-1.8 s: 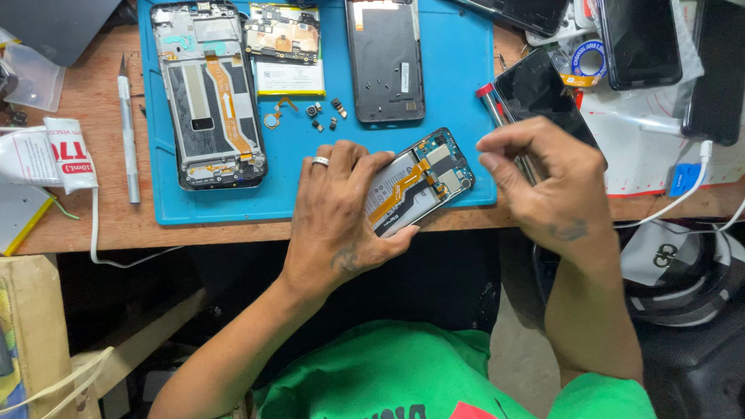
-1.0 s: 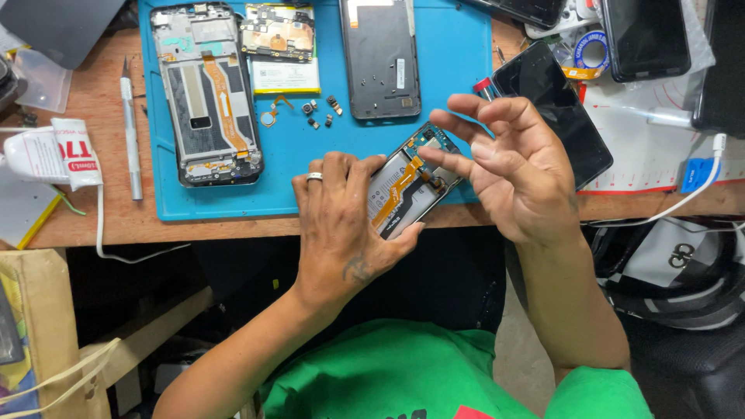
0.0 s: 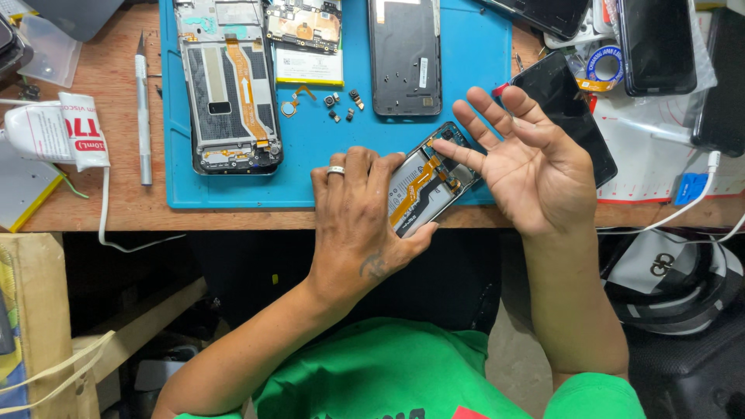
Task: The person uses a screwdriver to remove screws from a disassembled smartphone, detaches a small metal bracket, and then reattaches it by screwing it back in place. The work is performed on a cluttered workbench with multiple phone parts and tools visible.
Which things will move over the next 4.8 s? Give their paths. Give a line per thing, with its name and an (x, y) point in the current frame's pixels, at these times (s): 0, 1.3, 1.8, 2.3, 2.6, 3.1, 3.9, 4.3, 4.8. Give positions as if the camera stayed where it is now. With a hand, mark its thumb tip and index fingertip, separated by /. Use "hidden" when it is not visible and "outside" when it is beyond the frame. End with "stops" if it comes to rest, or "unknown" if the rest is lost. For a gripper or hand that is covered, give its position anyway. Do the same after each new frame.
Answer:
left hand: (428, 231)/(400, 159) (433, 241)/(408, 152) (426, 236)/(403, 147) (428, 237)/(402, 147) stops
right hand: (523, 125)/(507, 96) (530, 190)/(510, 154) (545, 176)/(517, 141) (530, 181)/(519, 150) (500, 162)/(484, 130) (501, 149)/(481, 121) (518, 151)/(496, 118) (517, 168)/(488, 131) (498, 197)/(482, 151)

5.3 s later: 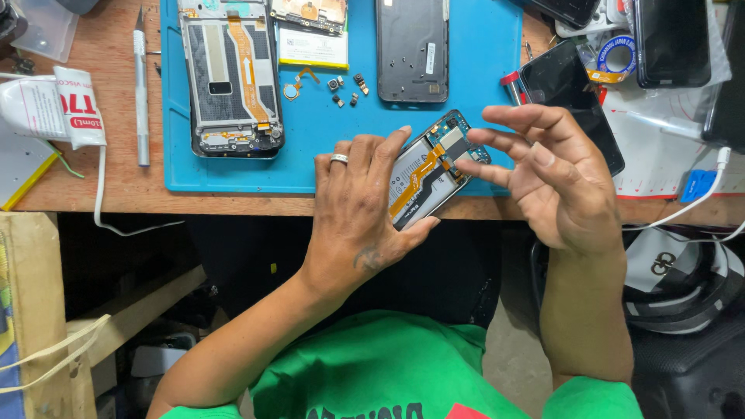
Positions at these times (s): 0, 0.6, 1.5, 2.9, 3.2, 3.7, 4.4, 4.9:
silver precision screwdriver with red cap: (516, 97) (516, 97) (516, 97) (526, 164) (526, 164) (518, 166) (507, 164) (508, 160)
right hand: (540, 150)/(514, 115) (519, 173)/(502, 127) (568, 130)/(575, 117) (493, 168)/(552, 130) (494, 169)/(552, 130) (471, 168)/(542, 129) (496, 171)/(536, 139) (518, 171)/(543, 138)

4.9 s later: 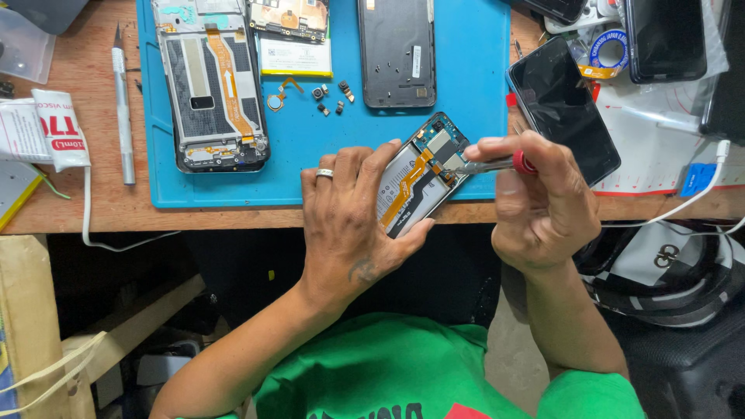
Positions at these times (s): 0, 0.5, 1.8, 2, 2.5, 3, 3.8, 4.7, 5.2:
opened smartphone with white battery and orange flex cable: (412, 182) (413, 181) (423, 180) (436, 177) (415, 195) (415, 195) (415, 195) (428, 188) (426, 186)
silver precision screwdriver with red cap: (491, 165) (498, 167) (545, 150) (546, 153) (562, 133) (551, 127) (544, 122) (536, 104) (508, 116)
small green phone motherboard with metal shields: (446, 147) (447, 146) (451, 148) (456, 147) (453, 158) (453, 158) (453, 158) (459, 153) (457, 154)
left hand: (424, 228)/(395, 144) (424, 228)/(397, 145) (443, 188)/(426, 152) (461, 176)/(456, 160) (402, 87)/(406, 91) (392, 49)/(401, 46) (434, 61)/(437, 50) (443, 226)/(428, 131) (437, 225)/(420, 125)
right hand: (503, 176)/(527, 141) (482, 175)/(526, 140) (549, 154)/(630, 126) (557, 154)/(638, 126) (568, 136)/(645, 123) (555, 128)/(614, 115) (519, 127)/(612, 103) (515, 119)/(557, 80) (501, 132)/(510, 116)

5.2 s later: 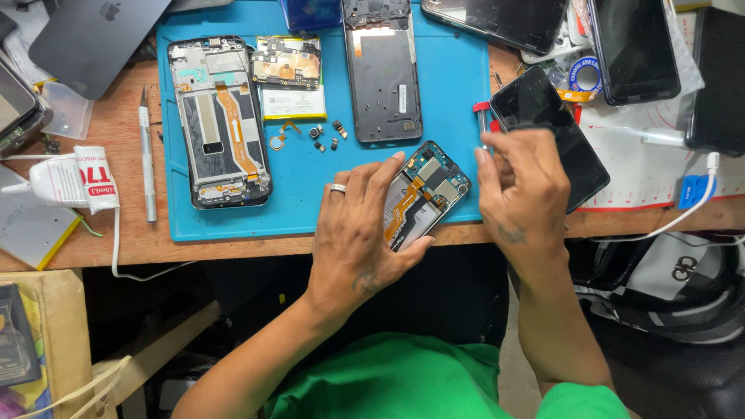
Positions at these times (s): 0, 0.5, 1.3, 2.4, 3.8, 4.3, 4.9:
opened smartphone with white battery and orange flex cable: (411, 206) (410, 205) (409, 205) (405, 203) (410, 190) stops
small green phone motherboard with metal shields: (439, 175) (438, 173) (439, 173) (461, 169) (467, 169) (465, 169) (478, 161)
left hand: (424, 242)/(398, 151) (425, 242)/(395, 150) (425, 243)/(395, 151) (425, 238)/(396, 153) (456, 212)/(448, 206) stops
right hand: (479, 153)/(486, 138) (463, 188)/(472, 174) (457, 180)/(473, 174) (479, 183)/(487, 178) (481, 186)/(492, 181) (477, 186)/(490, 183) (488, 181)/(500, 175)

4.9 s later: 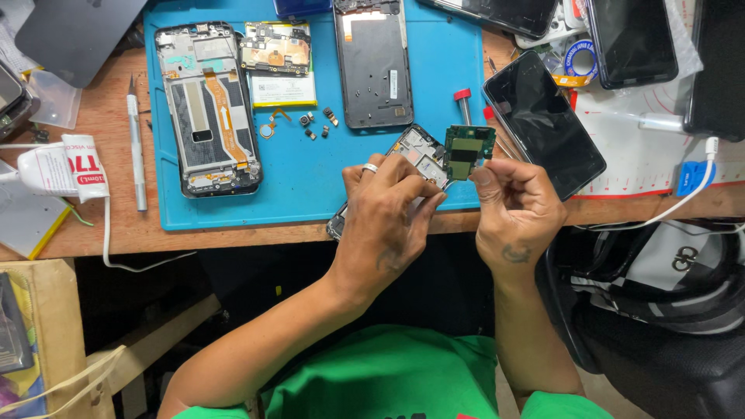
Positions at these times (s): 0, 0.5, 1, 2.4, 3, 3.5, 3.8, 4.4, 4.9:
opened smartphone with white battery and orange flex cable: (398, 180) (393, 197) (396, 195) stops
small green phone motherboard with metal shields: (468, 152) (441, 71) (375, 33) (373, 42) stops
left hand: (443, 202)/(435, 197) (405, 222)/(382, 180) (413, 247)/(365, 166) (406, 238)/(371, 172) (387, 264)/(351, 191) (389, 261)/(351, 185) (390, 265)/(351, 189) (388, 259)/(346, 190) (386, 262)/(343, 191)
right hand: (478, 172)/(490, 166) (476, 79)/(484, 78) (398, 2)/(392, 4) (462, 190)/(468, 169) (480, 175)/(488, 158) (476, 167)/(488, 151) (469, 165)/(479, 149) (427, 190)/(427, 166) (471, 140)/(481, 125)

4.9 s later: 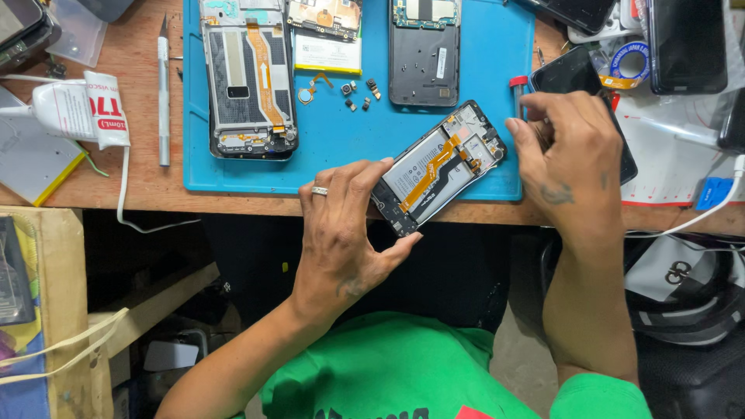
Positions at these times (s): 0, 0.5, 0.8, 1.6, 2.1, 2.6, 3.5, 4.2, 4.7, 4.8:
opened smartphone with white battery and orange flex cable: (435, 169) (452, 168) (464, 161) (440, 162) (444, 161) (444, 159) (444, 162) (449, 166) stops
silver precision screwdriver with red cap: (521, 114) (578, 116) (596, 140) (444, 128) (436, 122) (417, 120) (434, 125) (452, 123) (464, 116) (460, 116)
left hand: (414, 240)/(387, 162) (408, 225)/(407, 145) (419, 220)/(420, 117) (410, 214)/(388, 112) (408, 214)/(391, 113) (405, 212)/(389, 111) (402, 175)/(400, 114) (404, 154)/(405, 133) stops
right hand: (514, 124)/(528, 110) (577, 104)/(585, 98) (587, 132)/(634, 126) (440, 136)/(476, 90) (416, 132)/(465, 82) (414, 146)/(428, 82) (443, 123)/(467, 84) (439, 133)/(489, 77) (462, 113)/(512, 64) (460, 116)/(506, 66)

